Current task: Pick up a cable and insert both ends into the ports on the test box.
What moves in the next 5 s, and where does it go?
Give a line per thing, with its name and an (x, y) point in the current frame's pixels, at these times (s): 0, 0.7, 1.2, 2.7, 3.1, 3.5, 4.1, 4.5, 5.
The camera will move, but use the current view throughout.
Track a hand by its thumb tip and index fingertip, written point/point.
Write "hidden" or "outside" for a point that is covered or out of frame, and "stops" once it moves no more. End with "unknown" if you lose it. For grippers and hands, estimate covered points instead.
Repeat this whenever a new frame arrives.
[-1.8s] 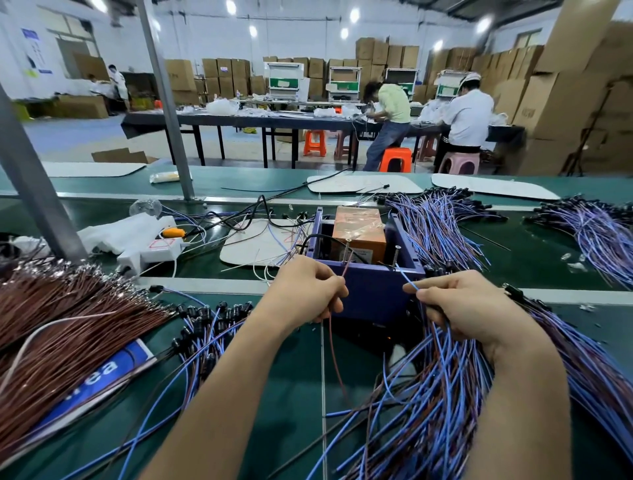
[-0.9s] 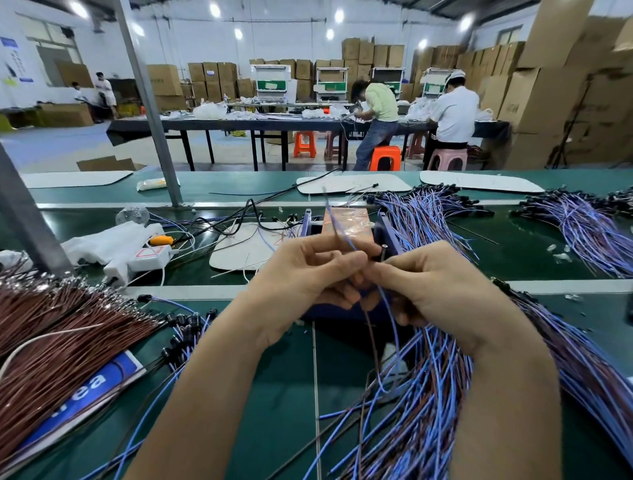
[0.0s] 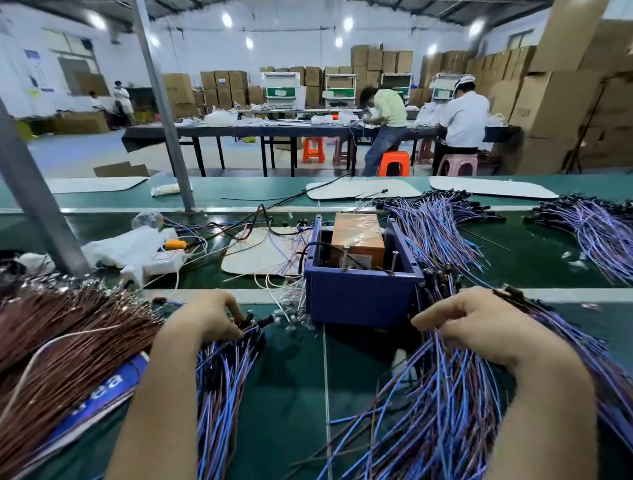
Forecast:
blue and brown cable with black socket: (252, 328) (354, 292) (408, 265) (366, 306) (372, 299) (397, 358) (402, 361) (406, 366) (406, 366)
left hand: (244, 337)/(245, 322) (336, 267)/(360, 266) (349, 314)/(383, 331) (345, 245)/(353, 249) (346, 249)/(360, 254) (346, 270)/(361, 278) (341, 275)/(352, 293) (338, 275)/(334, 281) (336, 277)/(337, 279)
right hand: (449, 332)/(411, 330) (380, 233)/(341, 271) (437, 208)/(427, 211) (354, 326)/(351, 330) (357, 311)/(359, 328) (402, 271)/(400, 287) (401, 299)/(400, 292) (401, 300)/(396, 293) (400, 299)/(393, 291)

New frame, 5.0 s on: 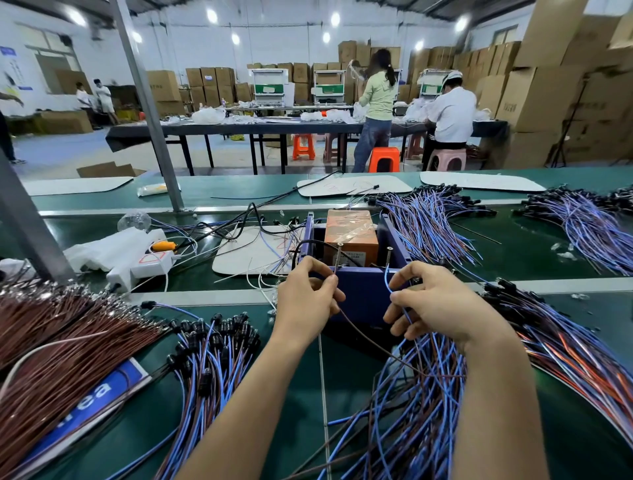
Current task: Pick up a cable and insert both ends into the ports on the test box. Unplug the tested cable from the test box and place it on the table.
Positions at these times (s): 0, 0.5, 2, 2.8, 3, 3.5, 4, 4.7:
blue and brown cable with black socket: hidden hidden (207, 368) (274, 353) (352, 271) (415, 273) (394, 248) (366, 331)
left hand: (330, 275)/(331, 278) (334, 276)/(334, 277) (224, 340)/(223, 316) (271, 216)/(270, 208) (353, 233)/(364, 221) (334, 326)/(341, 324) (385, 261)/(393, 219) (346, 242)/(359, 246)
right hand: (396, 296)/(389, 288) (394, 296)/(389, 290) (446, 273)/(431, 290) (380, 242)/(346, 266) (380, 214)/(334, 247) (514, 212)/(491, 214) (440, 189)/(397, 215) (350, 280)/(345, 292)

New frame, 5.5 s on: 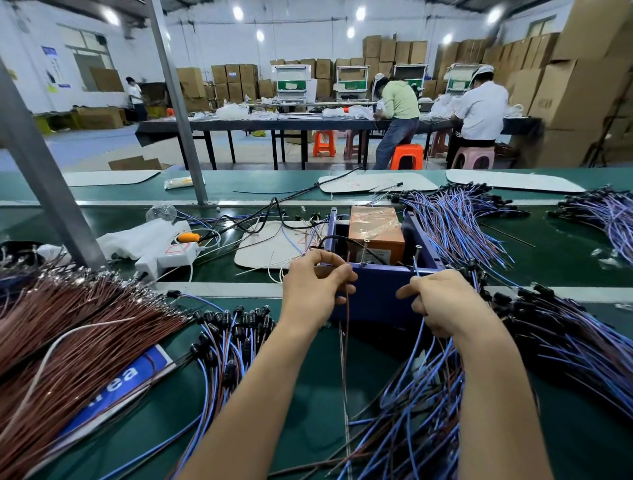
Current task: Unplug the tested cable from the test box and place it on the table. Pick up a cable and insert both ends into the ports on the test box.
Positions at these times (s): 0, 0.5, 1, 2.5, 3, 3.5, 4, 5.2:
blue and brown cable with black socket: (381, 391) (383, 385) (392, 378) (344, 304) (368, 259) (451, 339) hidden hidden
bundle of blue and brown cables: (430, 406) (430, 406) (430, 406) (430, 406) (430, 406) (430, 406) (478, 406) (475, 413)
left hand: (347, 267)/(345, 266) (344, 270)/(358, 260) (337, 266)/(353, 256) (377, 215)/(378, 203) (294, 164)/(306, 145) (439, 364)/(444, 375) (456, 340)/(451, 324) (457, 353)/(463, 319)
right hand: (414, 284)/(397, 299) (431, 277)/(426, 280) (455, 272)/(447, 268) (345, 319)/(337, 312) (416, 318)/(418, 320) (487, 305)/(457, 308) (497, 306)/(499, 297) (443, 286)/(439, 266)

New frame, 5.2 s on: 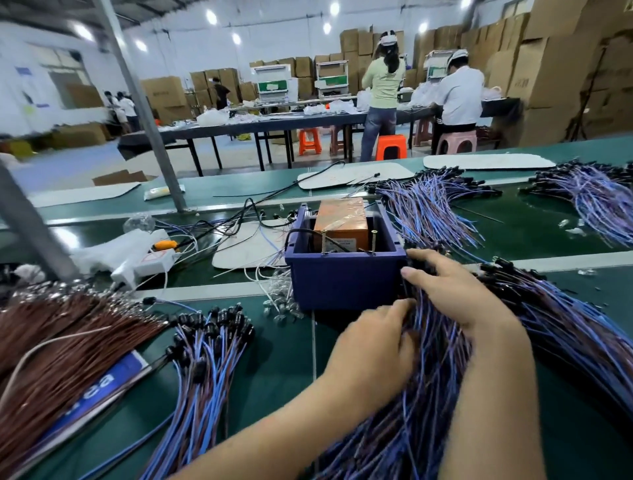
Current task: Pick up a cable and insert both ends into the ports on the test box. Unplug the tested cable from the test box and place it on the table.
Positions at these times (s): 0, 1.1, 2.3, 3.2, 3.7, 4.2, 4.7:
blue and brown cable with black socket: hidden (329, 221) (355, 374) (358, 372) (343, 336) (299, 196) (421, 312)
bundle of blue and brown cables: (420, 381) (391, 353) stops
left hand: (412, 329)/(419, 297) (346, 229)/(343, 201) (321, 258)/(325, 267) (291, 253)/(299, 262) (332, 256)/(343, 251) (215, 165)/(228, 169) (260, 257)/(259, 269)
right hand: (400, 267)/(398, 249) (359, 181)/(312, 203) (388, 267)/(380, 277) (403, 272)/(404, 291) (340, 256)/(330, 272) (381, 270)/(375, 269) (439, 269)/(407, 254)

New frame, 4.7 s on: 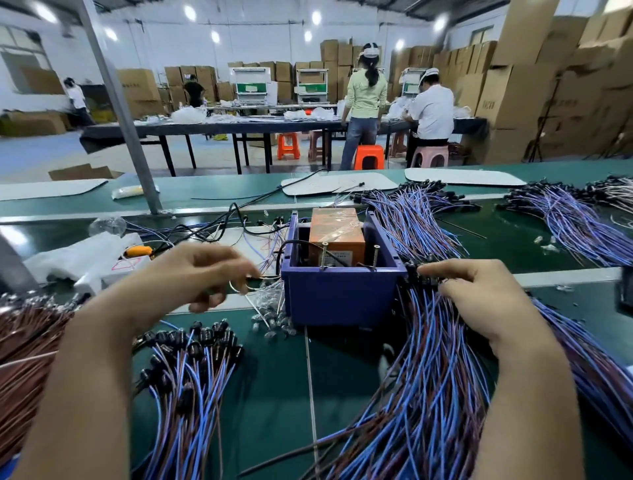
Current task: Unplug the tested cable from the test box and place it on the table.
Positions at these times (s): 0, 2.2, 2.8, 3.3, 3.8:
blue and brown cable with black socket: hidden (412, 279) (375, 381) (349, 410) (352, 407)
left hand: (267, 276)/(260, 285) (248, 259)/(257, 255) (329, 253)/(343, 267) (317, 269)/(333, 277) (310, 265)/(325, 274)
right hand: (445, 288)/(413, 272) (492, 204)/(478, 213) (357, 262)/(350, 300) (389, 270)/(381, 309) (378, 268)/(376, 306)

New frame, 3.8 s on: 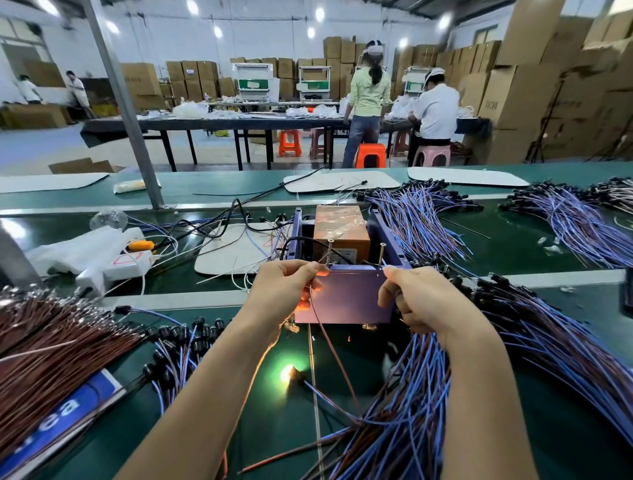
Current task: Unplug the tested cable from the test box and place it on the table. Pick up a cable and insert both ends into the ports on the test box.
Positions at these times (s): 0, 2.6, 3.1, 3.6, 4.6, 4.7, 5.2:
blue and brown cable with black socket: hidden (259, 361) (302, 289) (372, 268) (392, 335) (395, 335) (334, 400)
left hand: (315, 262)/(330, 272) (287, 313)/(289, 303) unknown
right hand: (384, 266)/(381, 305) (293, 232)/(262, 300) (322, 217)/(290, 301) (454, 193)/(478, 192) (356, 283)/(360, 275) (360, 272)/(371, 263) (419, 289)/(405, 270)

